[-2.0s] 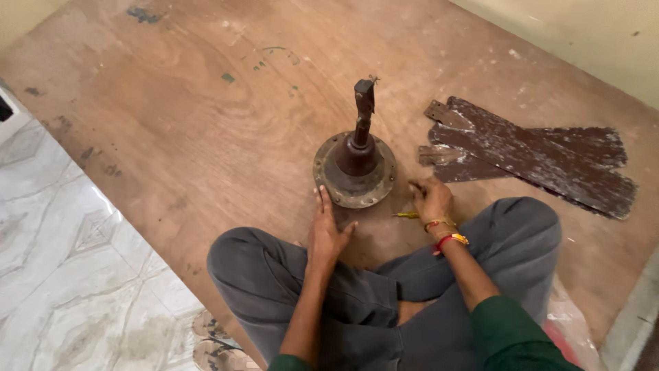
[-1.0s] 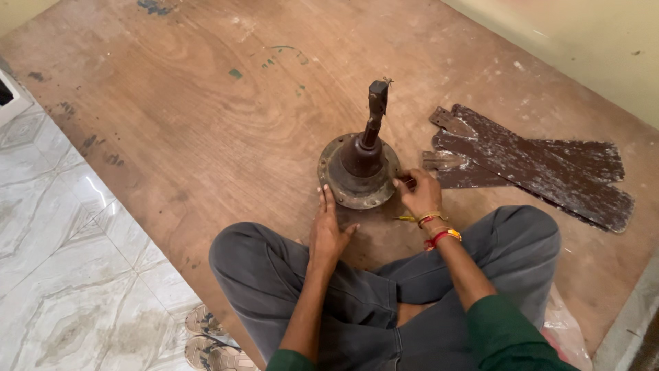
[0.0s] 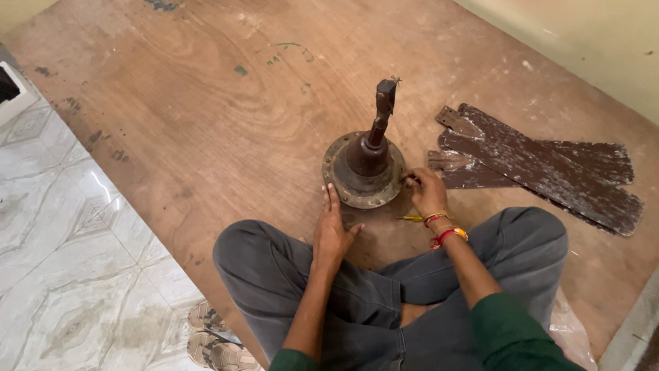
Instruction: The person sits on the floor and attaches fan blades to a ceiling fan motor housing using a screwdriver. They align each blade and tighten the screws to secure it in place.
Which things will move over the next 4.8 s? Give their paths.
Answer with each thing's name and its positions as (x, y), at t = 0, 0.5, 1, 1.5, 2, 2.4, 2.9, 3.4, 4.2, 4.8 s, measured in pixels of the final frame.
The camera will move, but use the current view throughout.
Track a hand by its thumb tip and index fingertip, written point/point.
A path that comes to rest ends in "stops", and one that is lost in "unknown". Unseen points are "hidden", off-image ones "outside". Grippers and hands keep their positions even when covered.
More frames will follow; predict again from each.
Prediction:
small dark screw: (405, 180) (404, 178) (405, 179) (408, 185) (404, 194) (411, 195) (448, 184) (451, 183) (417, 202) (409, 204)
right hand: (409, 180)/(407, 174) (407, 178)/(409, 174) (405, 178)/(407, 174) (410, 182)/(408, 180) (408, 189)/(404, 187) (419, 196)/(414, 193) (460, 184)/(447, 179) (460, 187)/(450, 180) (412, 205)/(417, 201) (409, 206)/(411, 199)

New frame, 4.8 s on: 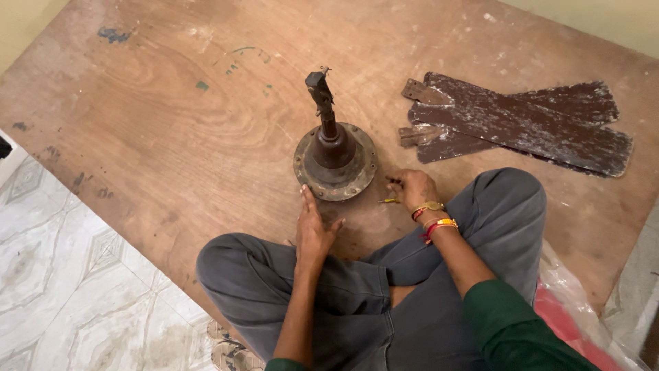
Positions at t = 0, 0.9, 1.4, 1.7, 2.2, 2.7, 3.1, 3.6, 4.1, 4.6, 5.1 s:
left hand: (343, 220)/(300, 185) (342, 220)/(300, 185) (338, 219)/(298, 187) (336, 209)/(296, 185) (319, 200)/(317, 199) (304, 198)/(315, 196) (306, 197)/(310, 199) (295, 197)/(307, 195) (308, 196)/(311, 202) (315, 196)/(302, 181) (302, 205)/(279, 182)
right hand: (391, 186)/(392, 179) (420, 162)/(428, 149) (410, 157)/(418, 168) (424, 154)/(418, 153) (436, 142)/(387, 154) (435, 145)/(396, 153) (463, 140)/(433, 140) (466, 138)/(437, 142) (453, 139)/(430, 145) (443, 143)/(424, 148) (409, 152)/(404, 151)

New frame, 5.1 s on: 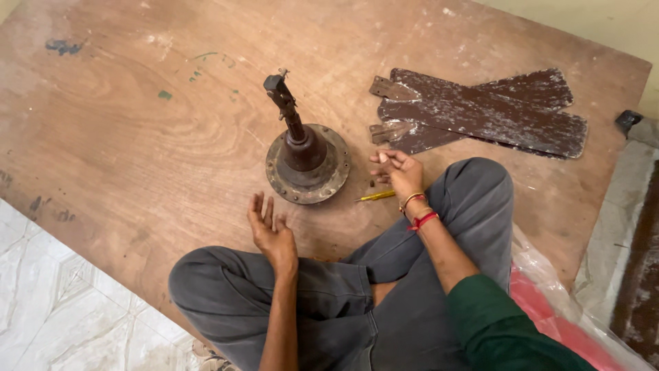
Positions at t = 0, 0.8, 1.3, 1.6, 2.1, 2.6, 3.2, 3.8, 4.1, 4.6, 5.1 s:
brown paint-flecked fan blade: (482, 113) (479, 113) (485, 107) (479, 116) (452, 110) (449, 119) (447, 129) (442, 134) stops
left hand: (279, 214)/(253, 193) (289, 198)/(271, 191) (289, 199)/(273, 193) (288, 200)/(273, 193) (290, 201)/(278, 194) (292, 202)/(278, 195) (291, 202)/(279, 196) (291, 202)/(278, 196) (294, 201)/(281, 195) stops
right hand: (382, 155)/(378, 153) (474, 123)/(464, 133) (492, 117)/(479, 122) (484, 125)/(477, 124) (461, 124)/(457, 119) (461, 127)/(458, 128) (460, 129)/(458, 128) (448, 132)/(443, 130) (387, 189)/(380, 183) (370, 195)/(372, 197) (370, 195)/(373, 197)

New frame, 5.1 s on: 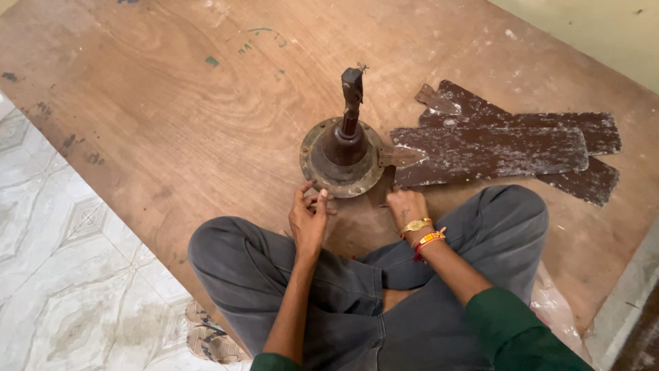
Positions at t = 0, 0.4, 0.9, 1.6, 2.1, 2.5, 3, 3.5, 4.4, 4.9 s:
brown paint-flecked fan blade: (484, 155) (484, 155) (484, 155) (484, 155) (486, 154) (486, 158) (492, 164) (489, 165) stops
small dark screw: hidden hidden (364, 208) (357, 209) (351, 206) (354, 207) (349, 202) (350, 203) (354, 203) (356, 206)
left hand: (324, 191)/(311, 182) (325, 192)/(314, 184) (361, 212)/(363, 199) (357, 209)/(358, 209) (353, 206)/(352, 207) (354, 207)/(353, 208) (349, 203)/(347, 202) (350, 204)/(348, 204) (353, 206)/(351, 203) (356, 206)/(355, 206)
right hand: (392, 201)/(394, 203) (391, 204)/(392, 206) (370, 208)/(365, 205) (383, 196)/(381, 201) (441, 175)/(433, 185) (440, 180)/(424, 185) (445, 183)/(430, 189) (438, 172)/(411, 178) (435, 172)/(407, 176) (437, 181)/(421, 185)

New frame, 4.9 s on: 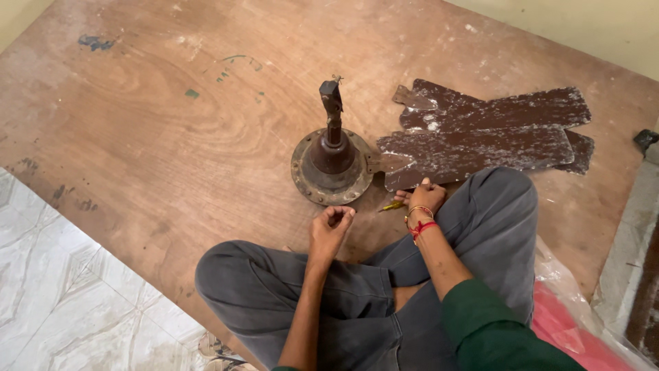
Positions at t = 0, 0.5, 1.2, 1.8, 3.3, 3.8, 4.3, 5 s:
small dark screw: (351, 210) (356, 211) (385, 177) (377, 163) (371, 162) stops
left hand: (351, 211)/(350, 210) (355, 214)/(360, 211) (310, 197)/(303, 196) (318, 199)/(305, 191) (320, 196)/(306, 187) stops
right hand: (426, 174)/(411, 180) (360, 218)/(358, 211) (388, 181)/(384, 175) (380, 167)/(378, 159) (376, 160)/(374, 156) (376, 162)/(370, 155) (366, 159)/(370, 157) (369, 161)/(377, 153)

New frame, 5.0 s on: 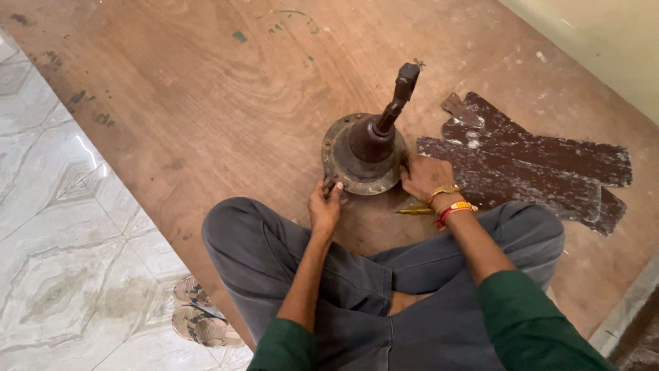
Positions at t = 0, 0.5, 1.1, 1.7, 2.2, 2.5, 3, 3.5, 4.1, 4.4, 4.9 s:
small dark screw: hidden hidden hidden hidden (402, 203) (422, 165) (410, 152) (410, 152) (404, 147) hidden hidden
right hand: (402, 166)/(412, 161) (426, 205)/(431, 205) (390, 203)/(418, 194) (406, 218)/(400, 215) (404, 209)/(397, 199) (422, 166)/(421, 157) (412, 153)/(414, 146) (409, 154)/(412, 151) (403, 147)/(413, 153) (404, 149)/(410, 146) (407, 156)/(408, 150)

